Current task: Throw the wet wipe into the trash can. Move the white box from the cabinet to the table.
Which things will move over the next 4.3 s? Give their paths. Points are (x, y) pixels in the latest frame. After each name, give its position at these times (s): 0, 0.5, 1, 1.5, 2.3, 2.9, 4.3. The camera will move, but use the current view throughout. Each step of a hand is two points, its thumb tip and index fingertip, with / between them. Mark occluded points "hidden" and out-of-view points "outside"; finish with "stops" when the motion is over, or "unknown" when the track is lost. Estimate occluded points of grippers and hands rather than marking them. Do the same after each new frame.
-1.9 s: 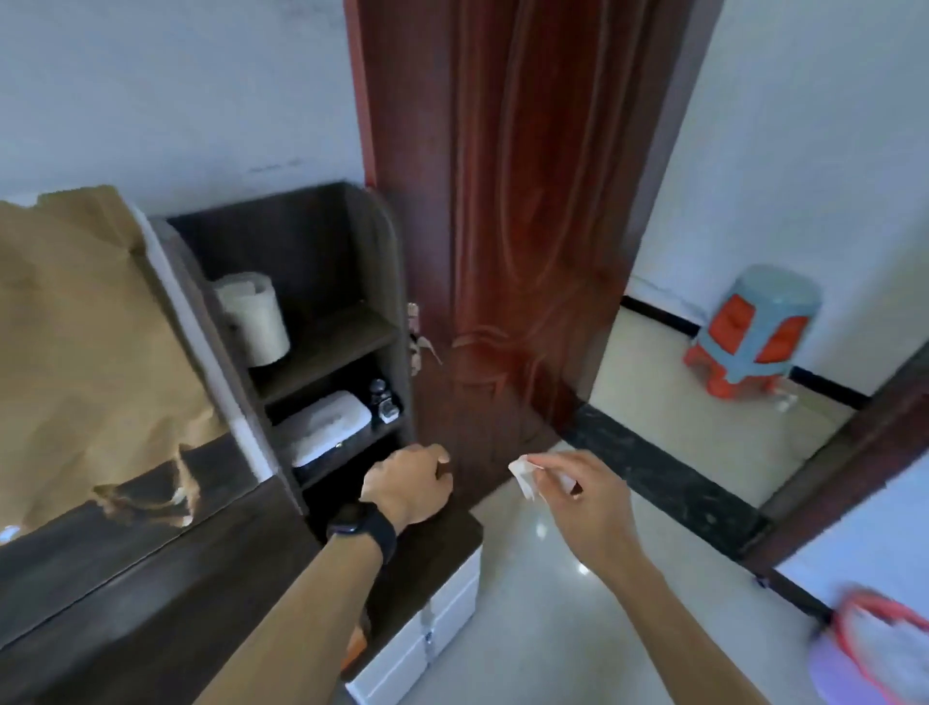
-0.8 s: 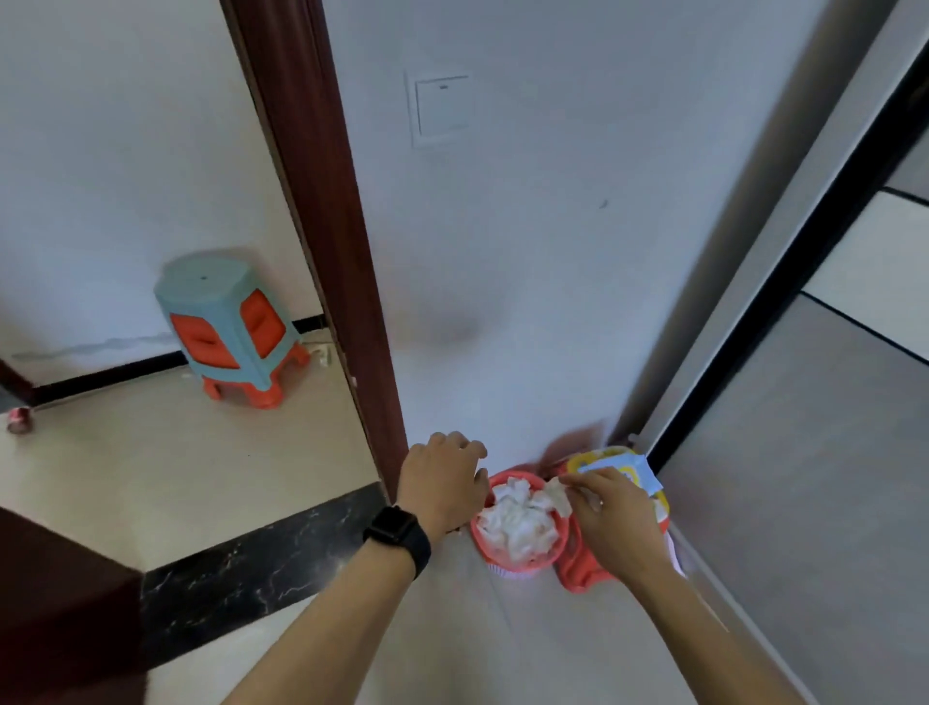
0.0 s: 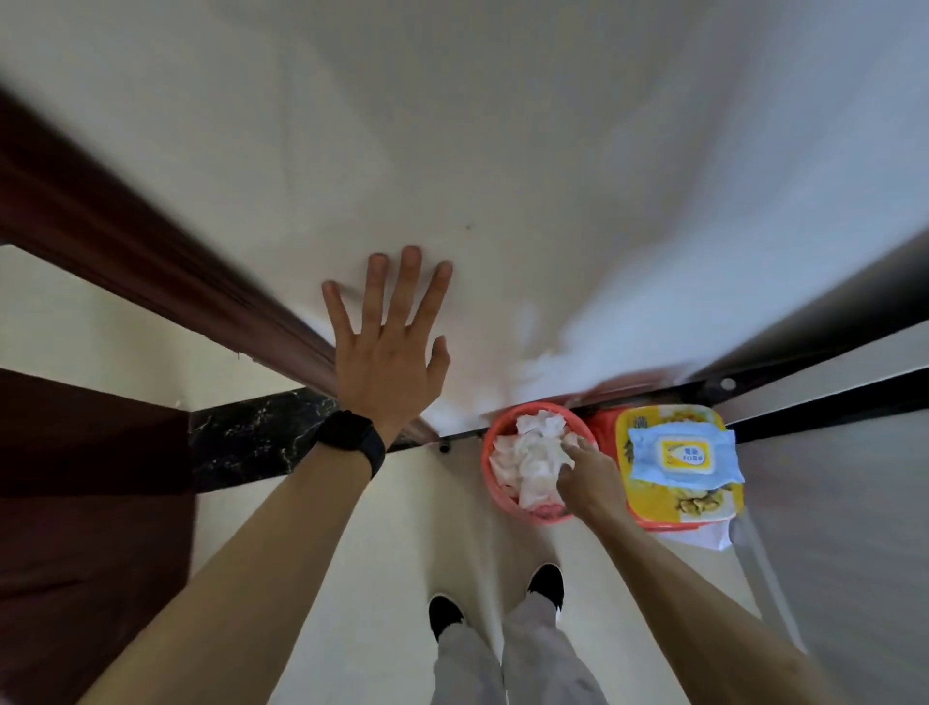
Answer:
left hand: (435, 334)/(435, 264) (382, 371)/(403, 275) outside unknown
right hand: (566, 470)/(562, 448) (534, 434)/(518, 413) outside unknown

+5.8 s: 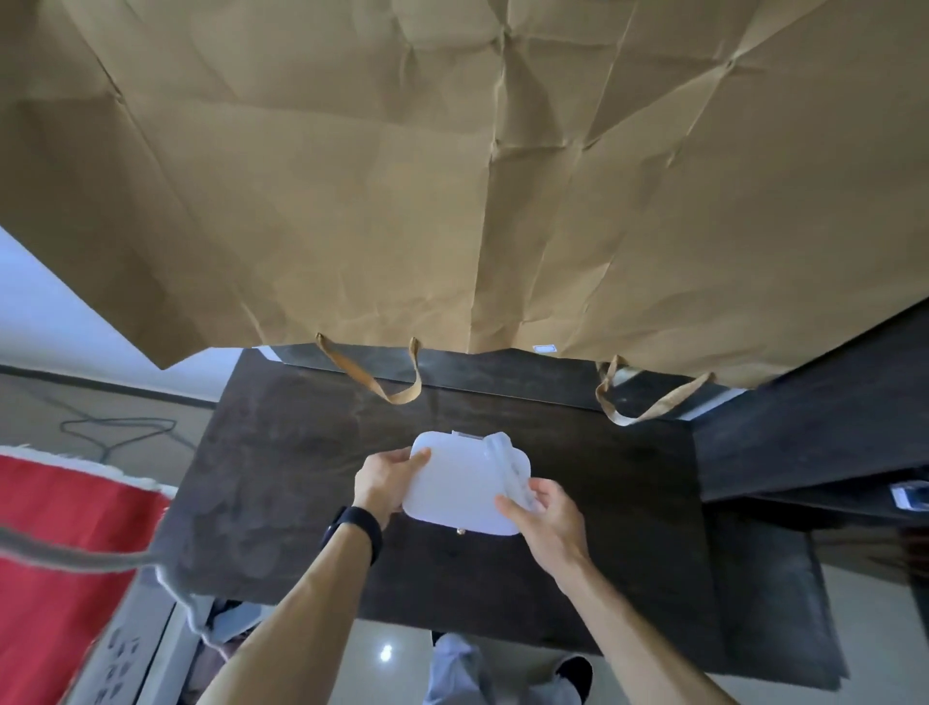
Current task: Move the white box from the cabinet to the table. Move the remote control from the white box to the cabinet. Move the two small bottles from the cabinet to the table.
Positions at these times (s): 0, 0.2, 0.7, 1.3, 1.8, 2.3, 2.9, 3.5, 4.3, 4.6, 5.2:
white remote control: (509, 471) (503, 462) (678, 538) (770, 602) (741, 594) (753, 594) stops
small dark round bottle: outside outside outside outside outside outside outside outside (780, 566) (629, 525) (610, 437)
small square glass bottle: (912, 496) (912, 496) (912, 496) (912, 496) (912, 496) (912, 496) (912, 496) outside (821, 577) (719, 556) (657, 458)
left hand: (429, 450)/(428, 449) (416, 452)/(420, 457) (488, 464)/(482, 438) (782, 535)/(764, 470) (767, 530)/(762, 467) (832, 563)/(800, 539) (895, 513)/(875, 484) outside/(889, 439) (786, 586)/(736, 529) (642, 539)/(604, 500) (620, 453)/(596, 419)
right hand: (498, 499)/(523, 483) (495, 488)/(517, 474) (668, 566)/(689, 547) (795, 635)/(797, 599) (769, 617)/(757, 578) (886, 626)/(890, 583) outside outside (835, 596)/(835, 585) (721, 570)/(729, 569) (648, 456)/(662, 466)

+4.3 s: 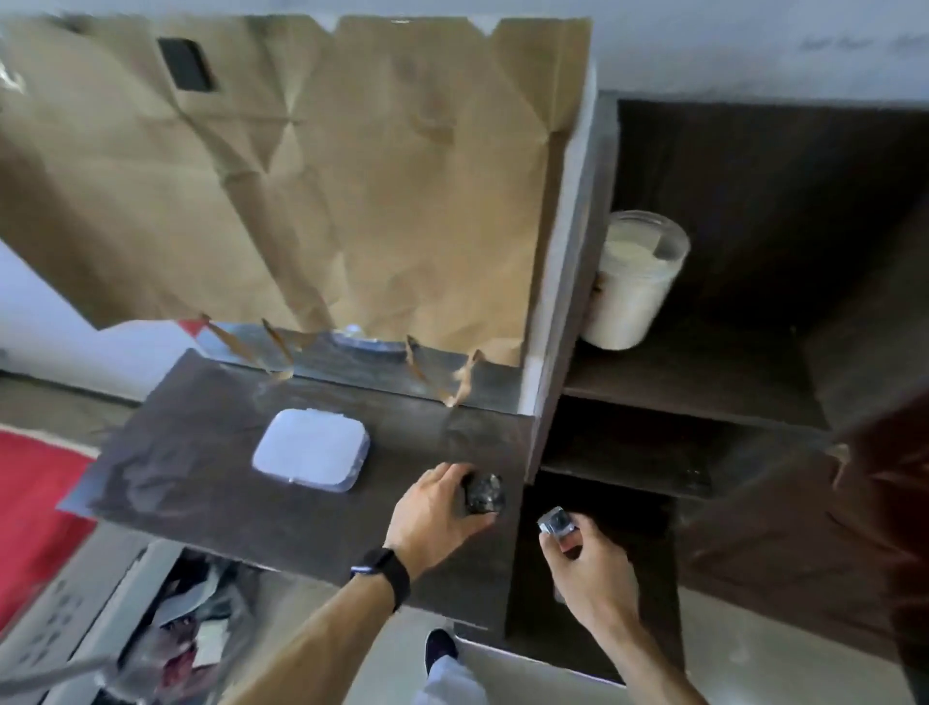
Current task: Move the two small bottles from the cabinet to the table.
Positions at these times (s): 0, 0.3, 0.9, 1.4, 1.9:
small dark round bottle: (482, 493) (389, 464) (433, 416) (443, 416) (448, 420)
small square glass bottle: (557, 525) (485, 508) (487, 441) (493, 433) (495, 438)
left hand: (496, 515)/(474, 472) (406, 481)/(389, 452) (442, 431)/(435, 406) (450, 435)/(446, 405) (451, 439)/(449, 408)
right hand: (544, 531)/(557, 527) (469, 512)/(482, 515) (471, 436)/(485, 447) (477, 429)/(493, 437) (475, 446)/(502, 439)

